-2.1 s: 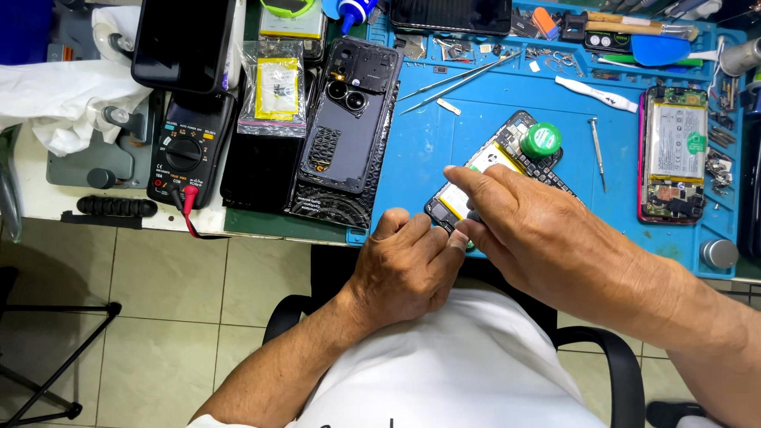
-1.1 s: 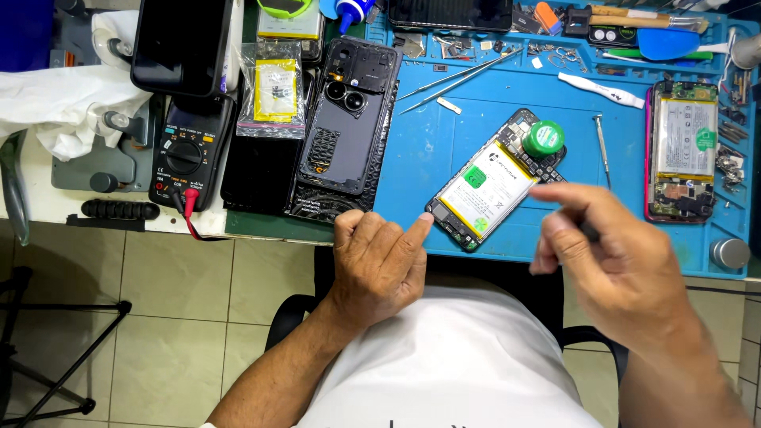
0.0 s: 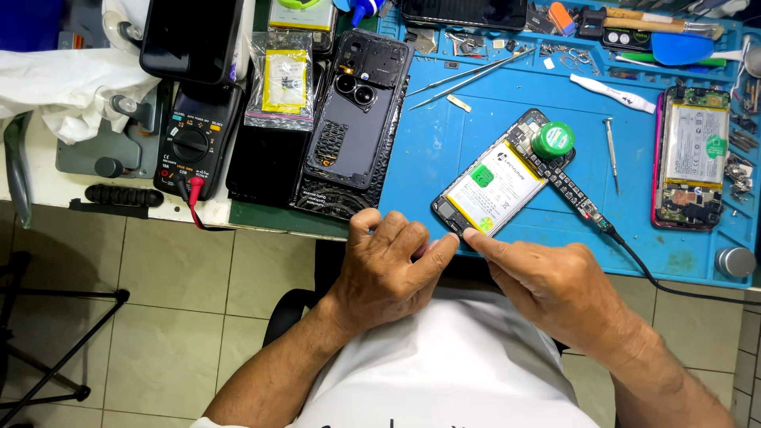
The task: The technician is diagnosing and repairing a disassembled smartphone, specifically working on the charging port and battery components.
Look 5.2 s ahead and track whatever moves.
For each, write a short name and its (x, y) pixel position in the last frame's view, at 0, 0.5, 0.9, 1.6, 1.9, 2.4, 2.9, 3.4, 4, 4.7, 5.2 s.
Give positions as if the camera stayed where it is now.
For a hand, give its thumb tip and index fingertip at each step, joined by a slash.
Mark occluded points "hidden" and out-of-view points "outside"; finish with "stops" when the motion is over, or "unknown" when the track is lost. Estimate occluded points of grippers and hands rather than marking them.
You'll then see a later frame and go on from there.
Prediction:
left hand: (428, 242)/(447, 240) (439, 239)/(465, 233) (449, 233)/(469, 233) (438, 229)/(461, 232) (430, 224)/(455, 222) (431, 231)/(456, 221) (428, 230)/(458, 225) (448, 235)/(465, 226) (417, 227)/(436, 210) (432, 238)/(453, 227) (440, 234)/(462, 225)
right hand: (493, 264)/(473, 234) (501, 260)/(485, 235) (506, 258)/(492, 235) (500, 264)/(483, 242) (499, 263)/(478, 241) (498, 262)/(479, 239) (502, 264)/(486, 242) (496, 262)/(484, 239) (493, 261)/(473, 235) stops

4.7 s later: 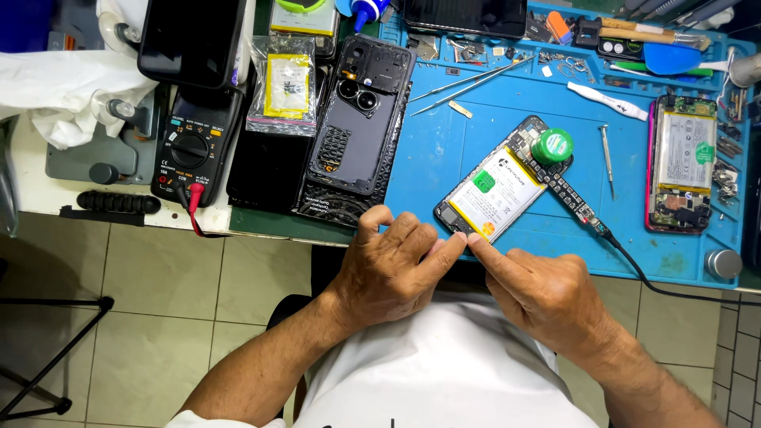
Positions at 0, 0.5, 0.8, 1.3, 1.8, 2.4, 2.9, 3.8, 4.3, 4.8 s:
small green-lidded jar: (553, 147) (553, 147) (553, 147) (553, 147) (553, 147) (553, 147) (553, 147) (550, 143) (578, 126) (577, 129)
gray-handled precision screwdriver: hidden hidden hidden hidden hidden hidden outside (632, 87) stops
left hand: (440, 244)/(459, 233) (447, 239)/(468, 231) (439, 230)/(466, 220) (443, 231)/(469, 223) (451, 217)/(483, 214) (449, 214)/(479, 210) (448, 214)/(476, 210) (448, 212)/(475, 194) stops
right hand: (494, 263)/(473, 239) (490, 262)/(475, 238) (491, 262)/(480, 239) (499, 261)/(495, 234) (582, 220)/(574, 184) (559, 206)/(540, 170) (701, 142)/(693, 105) (569, 144)/(568, 108) (576, 132)/(594, 109) (610, 123)/(592, 110)

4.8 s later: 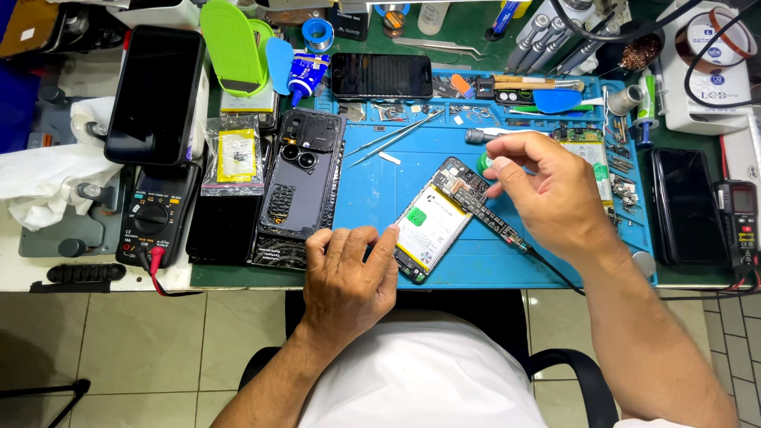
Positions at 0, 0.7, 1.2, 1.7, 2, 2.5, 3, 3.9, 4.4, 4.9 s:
narrow black circuit board strip: (486, 216) (486, 216) (486, 216) (486, 216) (486, 216) (487, 218) (497, 233) (490, 247) (507, 268) (492, 272)
black power cable: (571, 285) (571, 285) (571, 285) (571, 285) (571, 285) (641, 297) (676, 304) (665, 327) (713, 313) hidden
left hand: (381, 248)/(397, 234) (383, 248)/(397, 234) (383, 249)/(397, 235) (384, 248)/(398, 234) (383, 248)/(398, 234) (395, 245)/(402, 227) (494, 248)/(489, 245) (503, 254)/(490, 257) (516, 264)/(501, 283) (494, 265)/(480, 288)
right hand: (497, 160)/(483, 150) (489, 156)/(477, 141) (479, 152)/(470, 139) (477, 143)/(467, 139) (481, 143)/(472, 138) (517, 256)/(526, 250) (532, 276)/(537, 266) (547, 346)/(538, 333) (534, 331)/(575, 297) (535, 331)/(539, 307)

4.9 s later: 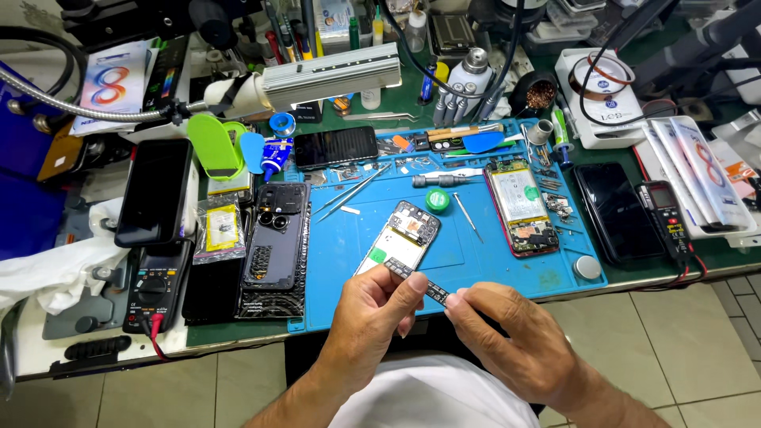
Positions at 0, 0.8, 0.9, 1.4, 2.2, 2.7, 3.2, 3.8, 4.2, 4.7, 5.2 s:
narrow black circuit board strip: (420, 283) (511, 154) (511, 157) (489, 204) (520, 196) (491, 203) (485, 208) stops
left hand: (423, 278)/(421, 302) (358, 291)/(361, 294) (360, 293)/(363, 293) (360, 290)/(363, 292) (358, 289)/(363, 291) (359, 288)/(362, 290) (385, 289)/(358, 262) (397, 290)/(371, 236) (379, 293)/(379, 244) (406, 267)/(417, 247) (410, 267)/(418, 250)
right hand: (462, 327)/(454, 304) (548, 169)/(552, 159) (549, 172)/(555, 164) (499, 226)/(502, 218) (535, 220)/(538, 212) (504, 228)/(507, 225) (497, 239)/(498, 228) (461, 252)/(454, 239) (455, 256)/(445, 246) (444, 262)/(431, 253) (442, 262)/(428, 252)

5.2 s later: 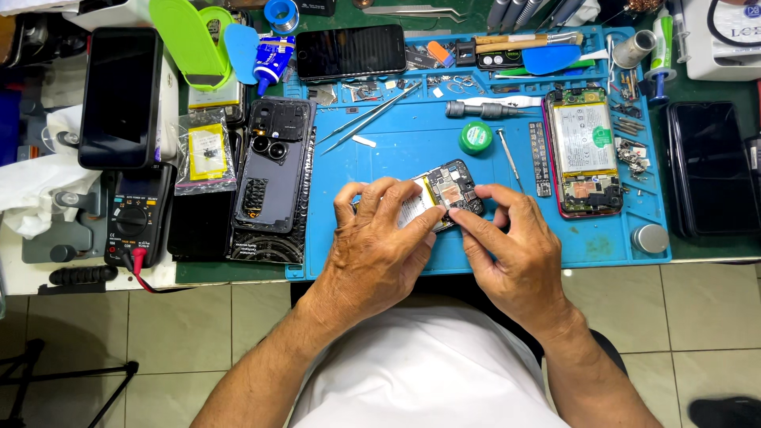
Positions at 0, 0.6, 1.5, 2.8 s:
opened phone with white battery: (419, 202) (418, 203) (407, 212) (384, 215)
left hand: (430, 229)/(443, 209) (426, 248)/(449, 222) (391, 252)/(367, 201) (241, 281)/(235, 273)
right hand: (470, 222)/(455, 211) (474, 218)/(458, 204) (476, 226)/(471, 215) (318, 363)/(298, 340)

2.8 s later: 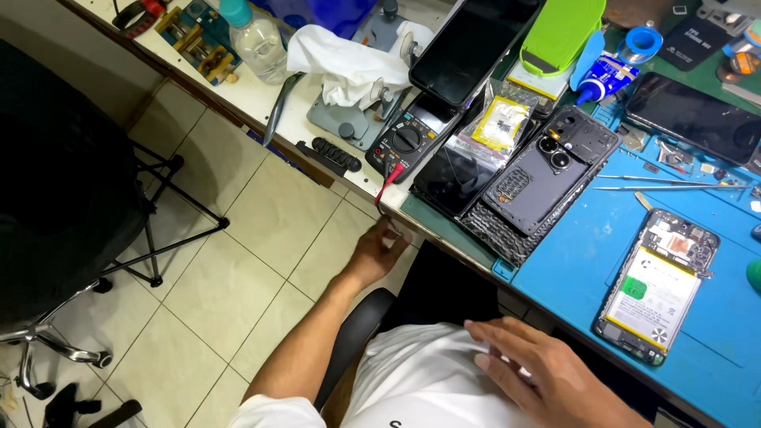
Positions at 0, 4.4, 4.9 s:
black digital multimeter with dial: (408, 139) (406, 148) (403, 155)
left hand: (410, 235)/(398, 224) (425, 164)/(384, 144) (423, 175)/(381, 149)

